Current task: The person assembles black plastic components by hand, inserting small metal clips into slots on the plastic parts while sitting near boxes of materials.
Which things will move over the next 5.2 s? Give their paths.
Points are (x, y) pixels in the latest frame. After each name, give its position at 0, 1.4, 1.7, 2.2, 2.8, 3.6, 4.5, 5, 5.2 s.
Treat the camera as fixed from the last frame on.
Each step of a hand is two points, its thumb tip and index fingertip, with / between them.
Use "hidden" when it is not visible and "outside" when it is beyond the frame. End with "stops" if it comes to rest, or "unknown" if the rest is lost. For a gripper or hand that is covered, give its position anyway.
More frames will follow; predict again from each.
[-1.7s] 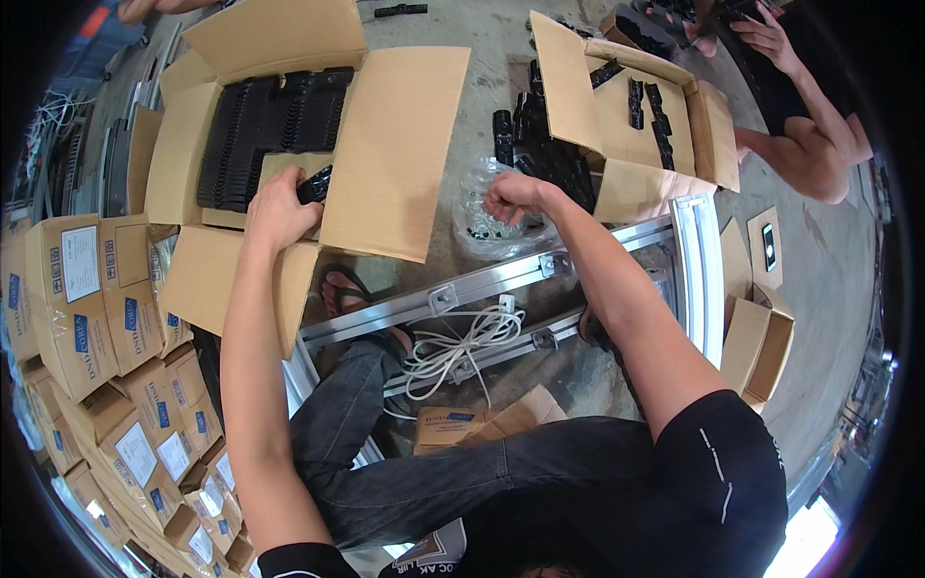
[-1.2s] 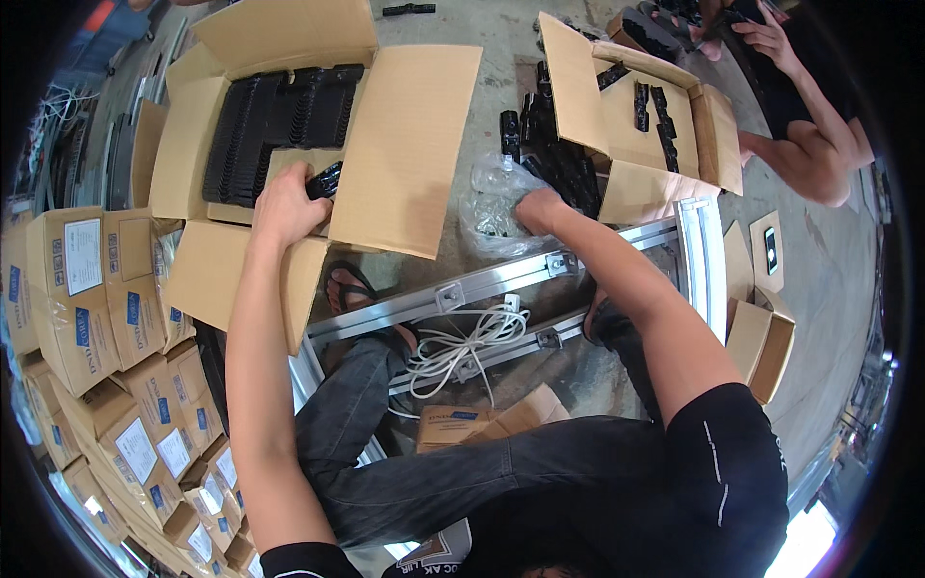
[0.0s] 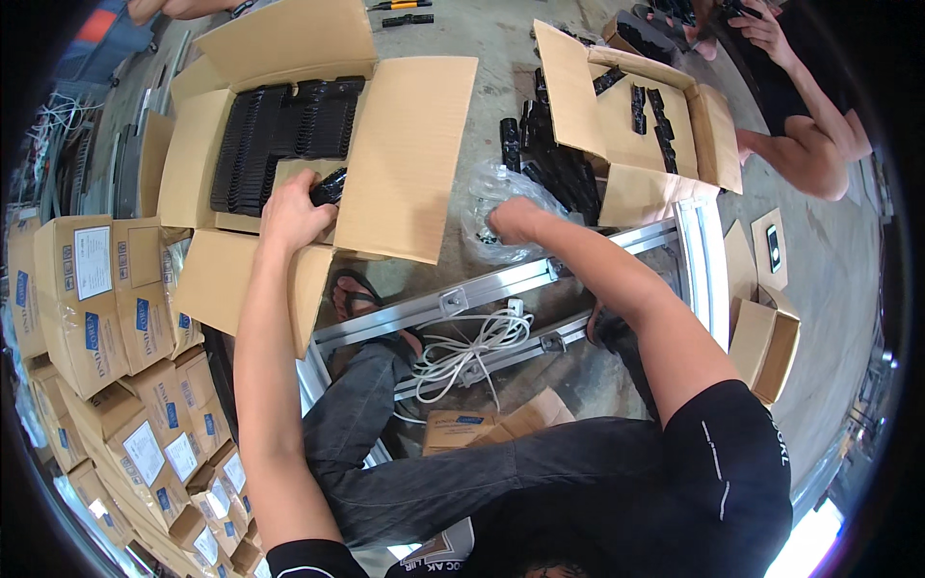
black tubular clamp component: (330, 186) (359, 273) (389, 260) (401, 243) (442, 238) (448, 234) (450, 209) (380, 168) (377, 168)
left hand: (329, 209)/(313, 181) (381, 261)/(395, 237) (392, 243)/(412, 230) (402, 266)/(409, 228) (454, 312)/(437, 271) (458, 296)/(446, 257) (456, 283)/(450, 255) (408, 243)/(404, 214) (400, 240)/(399, 210)
right hand: (509, 236)/(507, 232) (376, 155)/(380, 189) (383, 174)/(407, 206) (406, 190)/(421, 210) (447, 144)/(452, 180) (456, 149)/(442, 185) (465, 121)/(430, 153) (470, 168)/(451, 158) (452, 191)/(444, 190)

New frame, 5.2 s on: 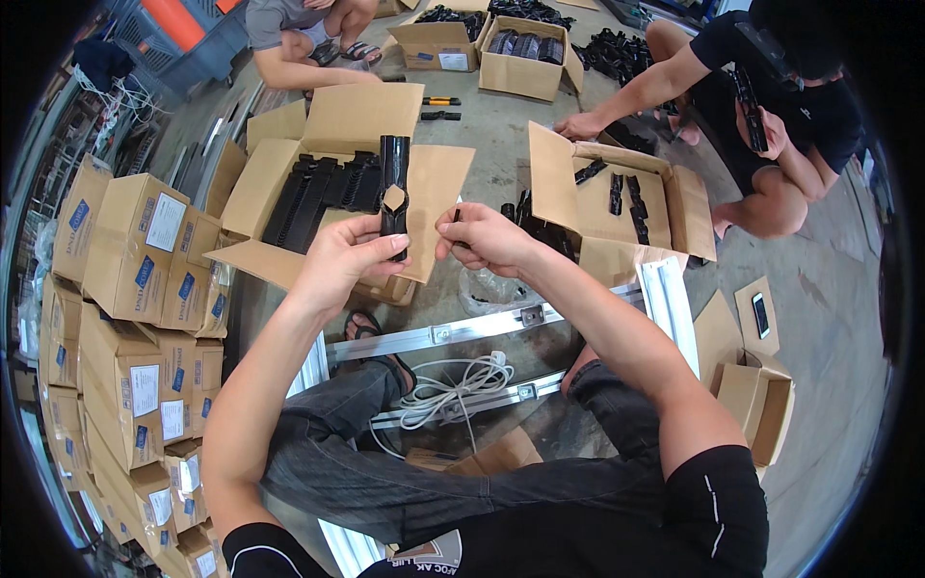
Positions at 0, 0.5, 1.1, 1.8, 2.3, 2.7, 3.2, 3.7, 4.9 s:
black tubular clamp component: (395, 198) (389, 196) (388, 196) (396, 198) (395, 204) (394, 206) (402, 205) (415, 215) (435, 243)
small dark screw: (457, 214) (431, 219) (421, 223) (413, 219) (412, 230) (412, 235) (417, 231) (425, 235) hidden
left hand: (400, 238)/(403, 228) (397, 238)/(403, 230) (395, 238)/(402, 228) (404, 246)/(407, 229) (404, 256)/(405, 218) (404, 257)/(405, 220) (405, 258)/(405, 222) (404, 259)/(396, 224) (430, 275)/(437, 280)
right hand: (441, 230)/(436, 230) (433, 230)/(420, 235) (435, 219)/(430, 213) (427, 220)/(422, 217) (418, 232)/(420, 223) (417, 234)/(417, 226) (428, 229)/(422, 228) (421, 229)/(423, 233) (429, 218)/(439, 238)

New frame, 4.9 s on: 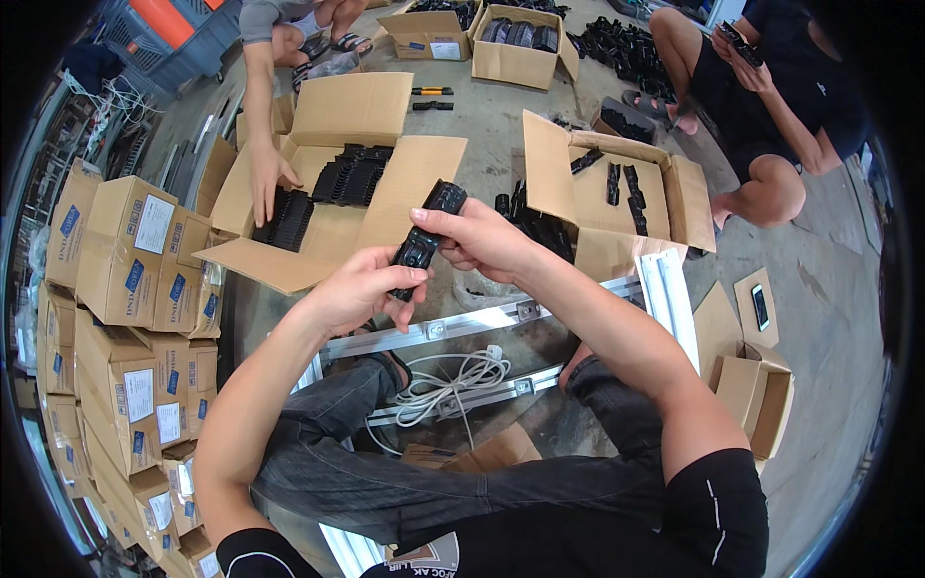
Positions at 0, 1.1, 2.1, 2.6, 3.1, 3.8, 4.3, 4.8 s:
black tubular clamp component: (425, 238) (379, 201) (380, 205) (384, 207) (386, 208) (390, 209) (392, 212) (396, 216)
left hand: (421, 272)/(428, 277) (385, 232)/(395, 232) (389, 240)/(391, 238) (390, 245)/(393, 241) unknown
right hand: (418, 212)/(429, 233) (452, 236)/(447, 237) (442, 220)/(430, 232) (446, 222)/(431, 235) (465, 219)/(448, 217) (447, 218)/(444, 228) (425, 231)/(422, 236) (422, 236)/(417, 237)

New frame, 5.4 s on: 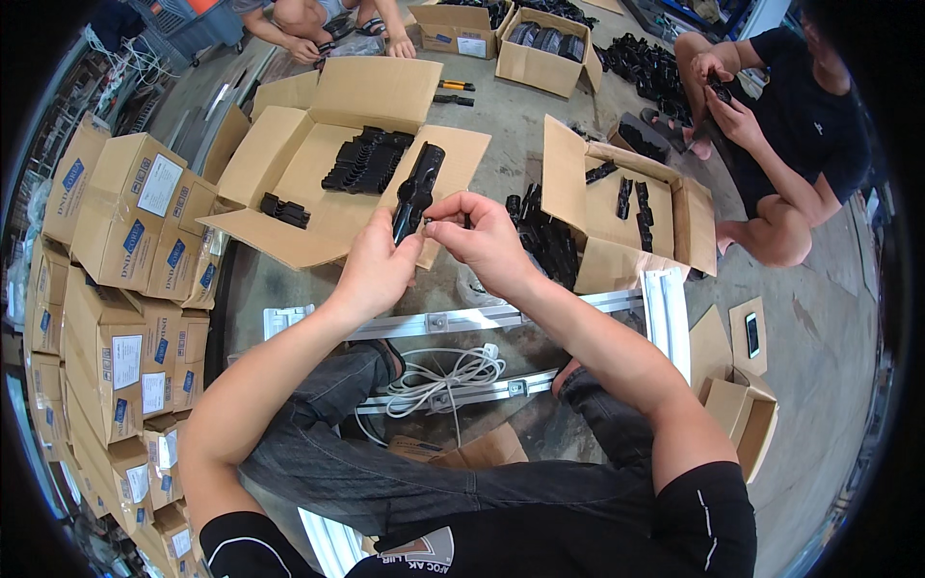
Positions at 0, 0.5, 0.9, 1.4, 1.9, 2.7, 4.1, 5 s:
right hand: (430, 228)/(429, 216) (429, 233)/(431, 220) (434, 233)/(435, 217) (436, 236)/(440, 222) (434, 236)/(440, 224) stops

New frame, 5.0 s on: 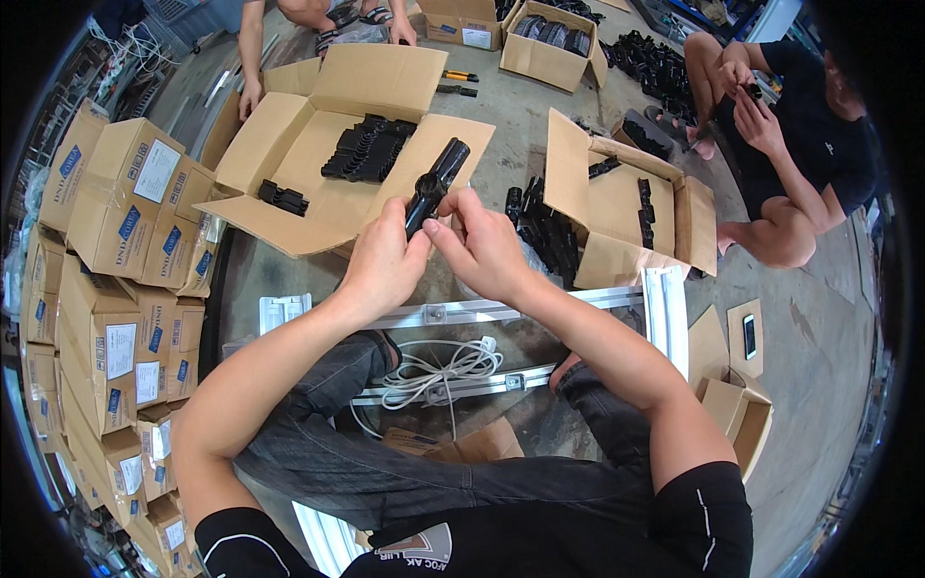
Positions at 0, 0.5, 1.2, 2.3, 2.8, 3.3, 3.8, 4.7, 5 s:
black tubular clamp component: (434, 186) (435, 187) (430, 190) (435, 196) (449, 195) (451, 217) (439, 227) (437, 239) (440, 248)
left hand: (428, 231)/(415, 217) (426, 231)/(415, 219) (428, 228)/(427, 222) (431, 234)/(428, 238) (434, 234)/(449, 232) (449, 259)/(439, 254) (444, 236)/(438, 226) (449, 230)/(446, 224) (449, 242)/(448, 235)
right hand: (437, 224)/(449, 216) (435, 219)/(447, 216) (447, 232)/(450, 206) (439, 227)/(444, 215) (494, 159)/(487, 173) (462, 182)/(463, 188) (465, 182)/(458, 193) (464, 189)/(449, 201) (447, 203)/(434, 206)

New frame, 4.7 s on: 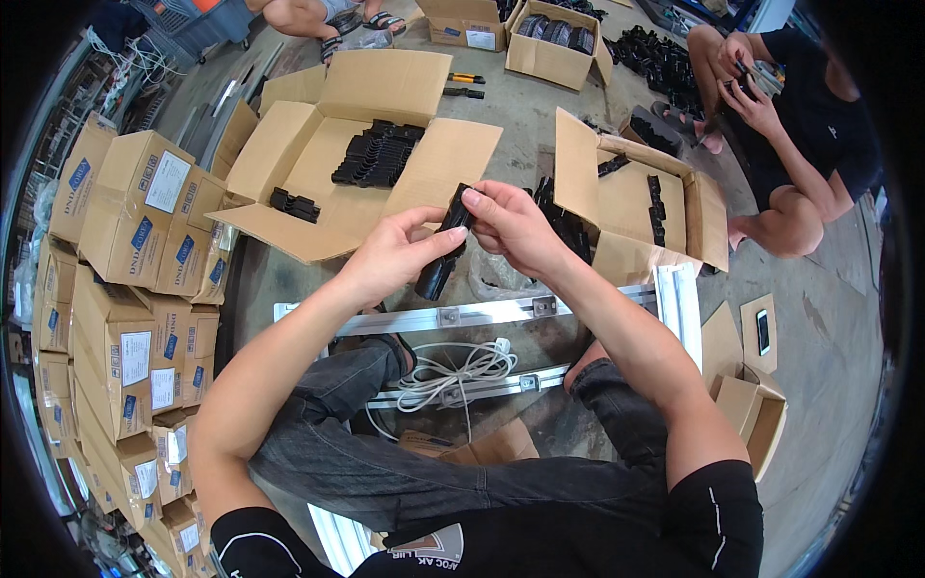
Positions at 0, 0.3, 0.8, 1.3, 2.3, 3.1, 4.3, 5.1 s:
black tubular clamp component: (447, 243) (450, 252) (430, 245) (429, 247) (431, 243) (428, 236) (432, 232) (439, 217)
small dark screw: hidden hidden hidden (495, 229) (453, 225) (447, 218) (453, 218) hidden
left hand: (458, 234)/(456, 228) (458, 245)/(458, 239) (445, 234)/(444, 231) (444, 236)/(440, 237) (446, 233)/(449, 227) (441, 224)/(445, 222) (448, 232)/(451, 217) (450, 238)/(450, 211)
right hand: (472, 192)/(457, 204) (456, 207)/(443, 210) (493, 212)/(488, 200) (489, 223)/(483, 213) (460, 213)/(462, 219) (463, 212)/(458, 210) (457, 223)/(461, 217) (461, 217)/(459, 217)

